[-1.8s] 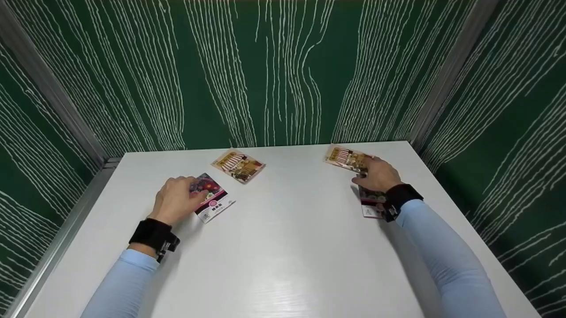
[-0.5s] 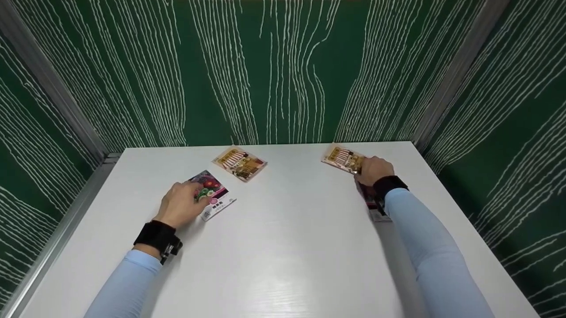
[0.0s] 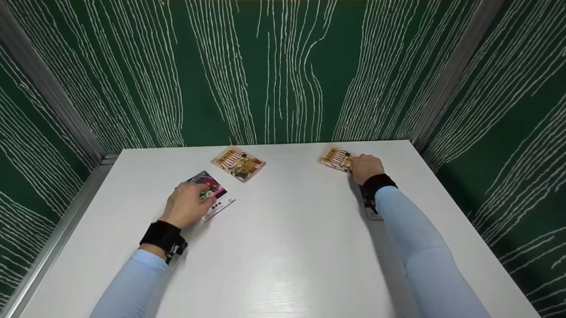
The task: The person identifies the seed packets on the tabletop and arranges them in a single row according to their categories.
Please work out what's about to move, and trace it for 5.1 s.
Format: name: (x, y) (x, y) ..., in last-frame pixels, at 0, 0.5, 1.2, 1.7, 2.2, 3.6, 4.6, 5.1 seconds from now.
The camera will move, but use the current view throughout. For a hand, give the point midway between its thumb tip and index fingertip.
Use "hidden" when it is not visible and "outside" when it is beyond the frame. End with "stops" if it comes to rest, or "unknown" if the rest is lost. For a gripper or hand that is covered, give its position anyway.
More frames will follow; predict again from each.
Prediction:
orange seed packet with striped awning picture: (341, 161) (341, 159) (333, 152) (317, 154) (299, 156) (264, 168) (233, 185) (227, 214)
left hand: (223, 191) (228, 188) (251, 185) (262, 184) (281, 172) (273, 169) (241, 184) (237, 209)
right hand: (369, 169) (369, 165) (356, 166) (341, 167) (323, 169) (289, 179) (275, 194) (267, 209)

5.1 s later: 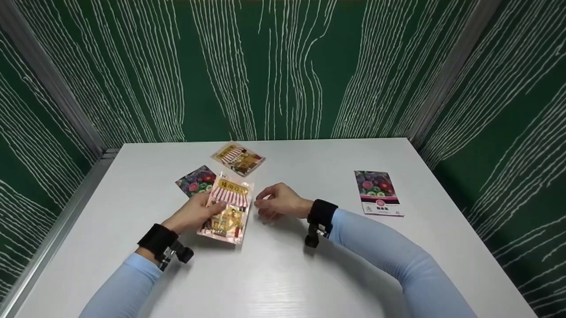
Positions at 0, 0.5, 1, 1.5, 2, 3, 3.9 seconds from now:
orange seed packet with striped awning picture: (227, 208) (221, 222) (210, 242) (206, 247) (206, 246) (209, 234) (207, 241)
left hand: (237, 202) (231, 221) (210, 240) (205, 245) (204, 240) (213, 222) (207, 229)
right hand: (266, 202) (250, 217) (240, 236) (240, 240) (239, 239) (240, 229) (246, 220)

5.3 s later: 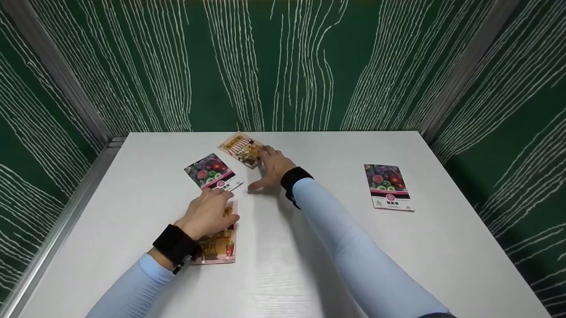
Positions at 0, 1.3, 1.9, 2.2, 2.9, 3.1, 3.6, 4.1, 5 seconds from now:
orange seed packet with striped awning picture: (245, 150) (259, 154) (263, 157) (267, 157) (264, 155) (262, 154) (257, 151) (254, 150) (257, 164)
left hand: (246, 204) (250, 207) (253, 203) (257, 193) (247, 153) (255, 152) (267, 154) (255, 152) (255, 162)
right hand: (264, 167) (274, 169) (285, 158) (288, 157) (286, 155) (284, 155) (278, 151) (274, 153) (280, 160)

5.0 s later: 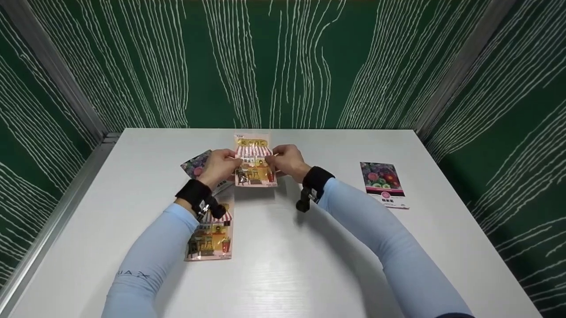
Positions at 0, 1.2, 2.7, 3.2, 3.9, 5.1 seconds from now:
orange seed packet with striped awning picture: (255, 161) (257, 205) (260, 230) stops
left hand: (252, 158) (250, 198) (249, 223) (250, 221) (251, 195) (206, 163)
right hand: (278, 157) (282, 203) (287, 224) (286, 223) (278, 197) (282, 192)

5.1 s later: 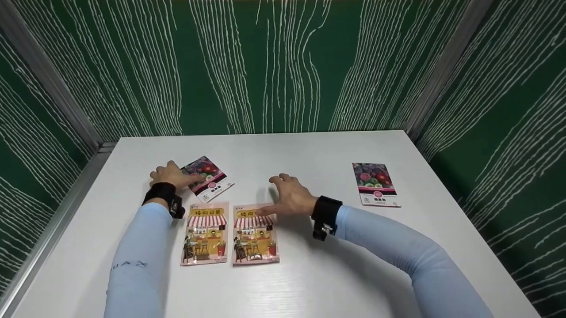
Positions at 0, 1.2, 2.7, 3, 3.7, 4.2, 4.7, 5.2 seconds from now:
flower seed packet with pink and white label: (205, 179) (207, 175) (206, 166) (213, 164) (230, 165) (242, 169) (253, 173) (260, 178)
left hand: (200, 169) (208, 165) (209, 165) (215, 162) (232, 161) (247, 166) (257, 170) (263, 174)
right hand: (275, 194) (276, 197) (277, 189) (277, 183) (277, 176) (277, 173) (280, 172) (290, 169)

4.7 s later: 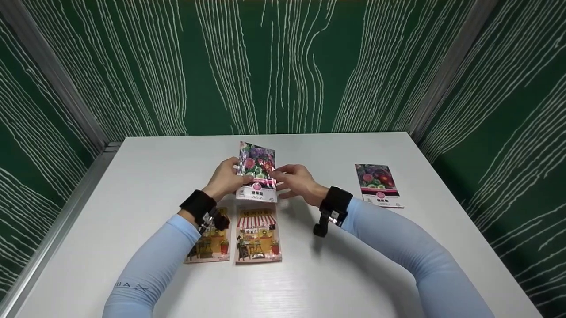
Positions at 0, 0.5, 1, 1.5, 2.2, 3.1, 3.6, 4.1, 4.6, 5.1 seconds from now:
flower seed packet with pink and white label: (256, 172) (264, 177) (279, 183) (290, 185) (296, 199) (309, 228) stops
left hand: (260, 170) (267, 174) (281, 177) (289, 181) (290, 197) (304, 219) (300, 220) (302, 218) (296, 204) (291, 199)
right hand: (283, 172) (293, 170) (300, 175) (312, 178) (318, 192) (328, 218) (330, 221) (329, 219) (329, 208) (335, 183)

